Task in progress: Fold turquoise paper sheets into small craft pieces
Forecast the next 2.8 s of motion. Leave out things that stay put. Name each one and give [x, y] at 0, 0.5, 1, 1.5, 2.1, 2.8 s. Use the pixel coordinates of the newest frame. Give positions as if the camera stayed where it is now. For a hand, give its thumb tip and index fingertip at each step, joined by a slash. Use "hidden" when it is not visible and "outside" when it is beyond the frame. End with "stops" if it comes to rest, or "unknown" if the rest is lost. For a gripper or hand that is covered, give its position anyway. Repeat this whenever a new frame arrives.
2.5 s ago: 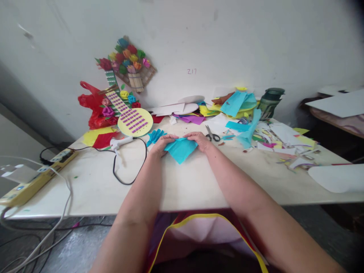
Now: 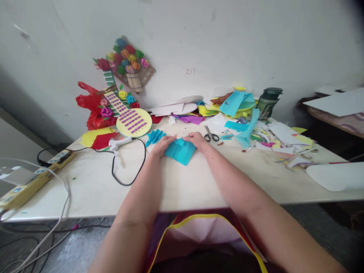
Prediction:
left hand: [178, 136]/[176, 143] [180, 142]/[178, 144] [180, 141]/[178, 144] [183, 147]/[179, 148] [180, 140]/[175, 147] [182, 144]/[177, 145]

